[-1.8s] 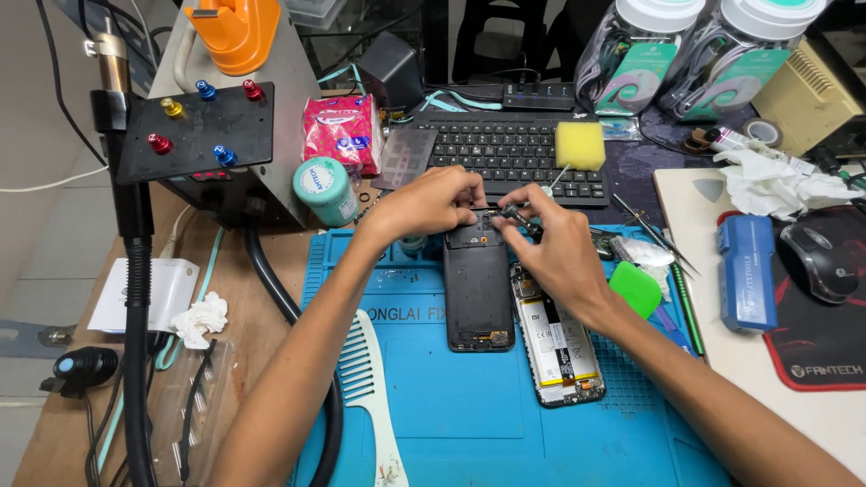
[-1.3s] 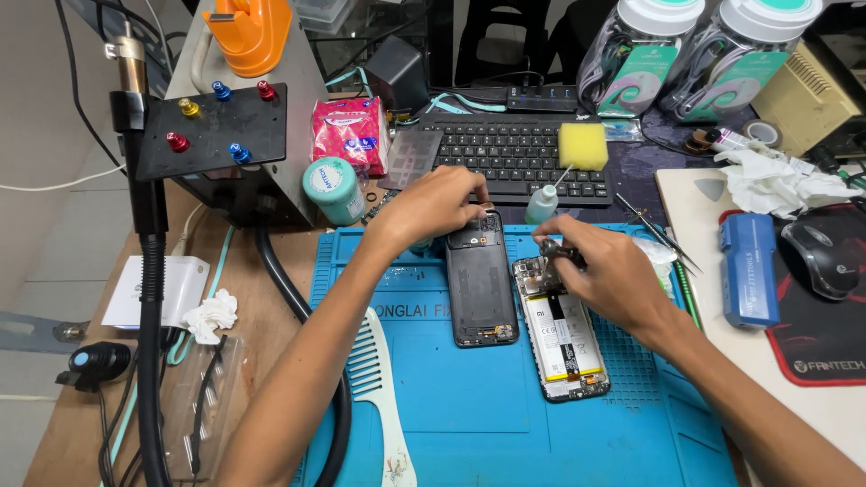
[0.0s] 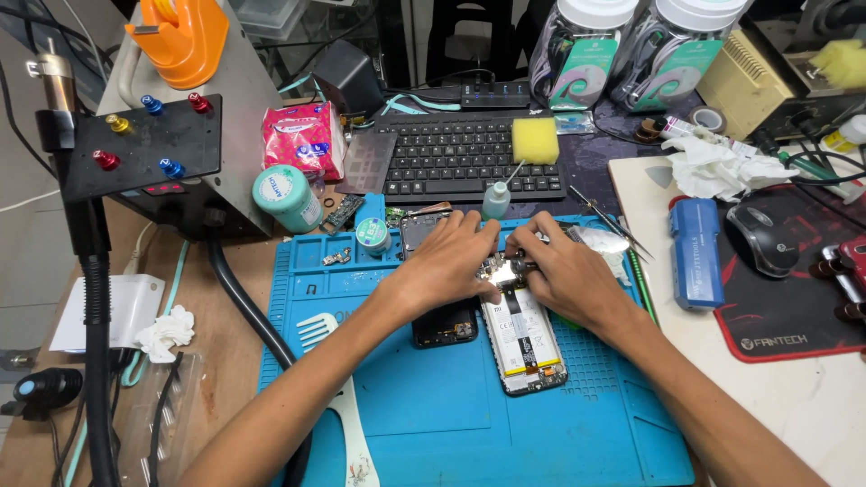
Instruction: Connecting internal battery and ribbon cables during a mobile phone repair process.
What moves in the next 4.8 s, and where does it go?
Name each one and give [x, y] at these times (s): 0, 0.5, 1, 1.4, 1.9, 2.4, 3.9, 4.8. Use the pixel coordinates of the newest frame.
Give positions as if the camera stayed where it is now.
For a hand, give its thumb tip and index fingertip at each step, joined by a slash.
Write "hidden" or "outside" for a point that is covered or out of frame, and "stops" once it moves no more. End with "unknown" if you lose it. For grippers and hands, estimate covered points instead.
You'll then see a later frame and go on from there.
black precision screwdriver: [548, 268] [547, 269] [546, 270] [547, 242] [577, 195] [550, 191] [547, 182] [547, 182]
phone motherboard: [503, 271] [507, 269] [504, 256] [475, 192] [485, 197] [489, 214] [440, 187] [388, 191]
left hand: [495, 301]/[489, 246] [493, 303]/[492, 246] [492, 274]/[494, 238] [462, 195]/[473, 175] [475, 201]/[484, 189] [493, 212]/[496, 203] [436, 188]/[442, 170] [392, 187]/[410, 167]
right hand: [535, 264]/[512, 251] [540, 259]/[517, 252] [545, 260]/[514, 237] [526, 243]/[521, 226] [568, 201]/[569, 188] [537, 200]/[532, 190] [526, 243]/[527, 229] [441, 217]/[430, 206]

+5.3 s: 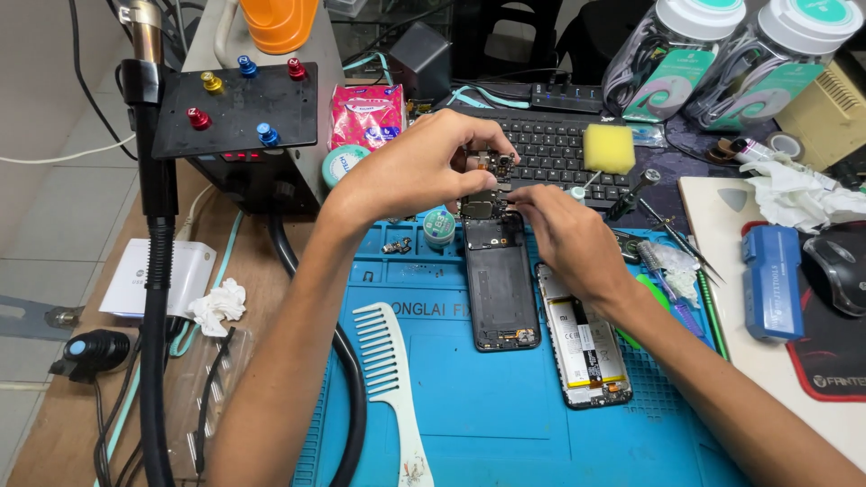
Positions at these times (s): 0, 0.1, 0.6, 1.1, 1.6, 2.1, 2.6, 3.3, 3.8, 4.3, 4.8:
phone motherboard: [484, 187] [485, 186] [487, 188] [490, 189] [491, 191] [495, 192] [506, 182] [527, 174] [525, 189] [516, 199] [471, 181]
left hand: [490, 183]/[511, 162] [490, 182]/[511, 159] [493, 184]/[514, 162] [495, 187]/[515, 164] [497, 188]/[517, 166] [500, 191]/[518, 167] [516, 181]/[528, 158] [524, 194]/[541, 156] [528, 200]/[547, 163] [508, 187]/[536, 145] [471, 152]/[504, 158]
right hand: [520, 206]/[511, 202] [527, 200]/[515, 196] [512, 220]/[506, 205] [517, 221]/[504, 208] [509, 224]/[508, 219] [515, 215]/[514, 211] [563, 169]/[544, 164] [546, 177]/[546, 165] [537, 183]/[542, 175] [554, 175]/[562, 170] [531, 217]/[523, 205]

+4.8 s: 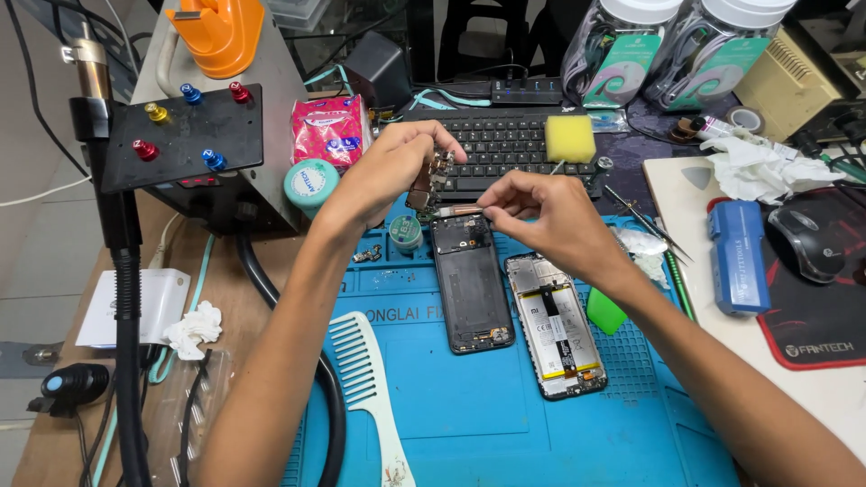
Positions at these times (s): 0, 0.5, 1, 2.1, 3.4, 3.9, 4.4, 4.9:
phone motherboard: [429, 184] [451, 172] [461, 198] [465, 195] [511, 205] [531, 185] [540, 178] [534, 179]
left hand: [425, 155]/[459, 159] [484, 182]/[472, 187] [470, 211]/[465, 209] [478, 198]/[472, 206] [516, 213]/[512, 198] [512, 187]/[520, 185] [539, 191]/[539, 212] [552, 198]/[546, 214]
right hand: [490, 214]/[482, 203] [490, 233]/[482, 231] [492, 241]/[485, 237] [506, 232]/[491, 224] [538, 213]/[538, 207] [582, 189]/[574, 177] [569, 195]/[566, 188] [554, 197]/[553, 194]

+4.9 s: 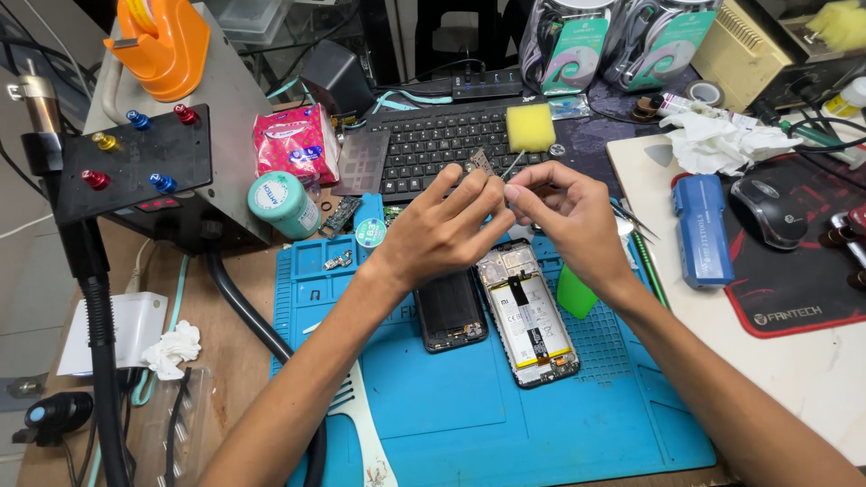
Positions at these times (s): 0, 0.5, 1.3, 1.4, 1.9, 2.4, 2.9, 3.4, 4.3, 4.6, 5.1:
phone motherboard: [483, 173] [481, 176] [442, 156] [428, 146] [402, 133] [408, 135] [415, 134] [418, 138] [410, 124] [386, 189] [403, 229]
left hand: [496, 191]/[494, 207] [490, 196]/[489, 214] [431, 143]/[440, 164] [410, 134]/[423, 152] [386, 118]/[388, 143] [392, 116]/[394, 141] [389, 122]/[401, 142] [402, 124]/[406, 147] [413, 128]/[409, 124] [390, 188]/[355, 159] [399, 232]/[375, 187]
right hand: [508, 189]/[509, 185] [506, 193]/[508, 189] [489, 213]/[488, 196] [476, 225]/[469, 218] [443, 216]/[442, 216] [443, 214]/[438, 215] [459, 240]/[450, 222] [455, 243]/[442, 220] [453, 236]/[447, 216] [448, 228]/[441, 225] [442, 223]/[445, 222]

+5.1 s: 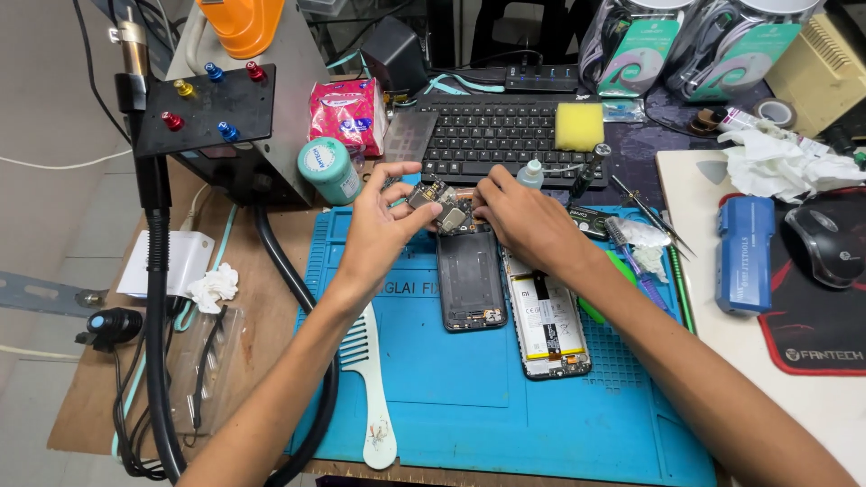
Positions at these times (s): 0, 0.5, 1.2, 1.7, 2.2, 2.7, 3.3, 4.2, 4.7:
phone motherboard: [442, 207] [466, 215] stops
left hand: [438, 209]/[421, 163] [445, 204]/[457, 201] [451, 238]/[466, 229] [456, 230]/[473, 201] [458, 232]/[475, 202] [467, 232]/[477, 206] [482, 258]/[482, 224] stops
right hand: [480, 208]/[483, 207] [482, 208]/[487, 206] [508, 176]/[506, 170] [503, 180]/[501, 180] [502, 182]/[498, 180] [502, 185]/[496, 182] [489, 198]/[485, 202] [504, 210]/[491, 209] [506, 207]/[494, 206]

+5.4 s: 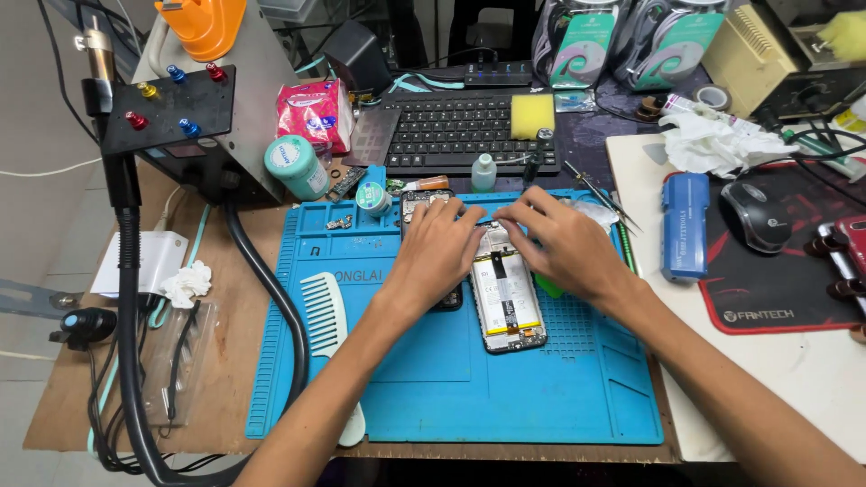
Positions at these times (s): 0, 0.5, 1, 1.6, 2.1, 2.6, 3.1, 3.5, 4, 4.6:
phone battery with yellow edges: [506, 294] [506, 294] [506, 294] [505, 258] [497, 228] [497, 225] [500, 213] [440, 248] [431, 263] [430, 260]
left hand: [480, 230]/[483, 217] [438, 183]/[449, 178] [451, 196]/[468, 189] [496, 226]/[512, 209] [466, 199]/[476, 182] [463, 196]/[475, 189] [458, 193]/[462, 187] [348, 161]/[388, 169] [336, 161]/[384, 170] [355, 165]/[395, 178]
right hand: [509, 223]/[505, 222] [514, 252]/[510, 248] [512, 254]/[509, 251] [546, 219]/[537, 208] [506, 244]/[501, 230] [515, 236]/[507, 224] [518, 231]/[519, 209] [469, 256]/[444, 244] [438, 299]/[413, 284] [419, 311]/[412, 282]

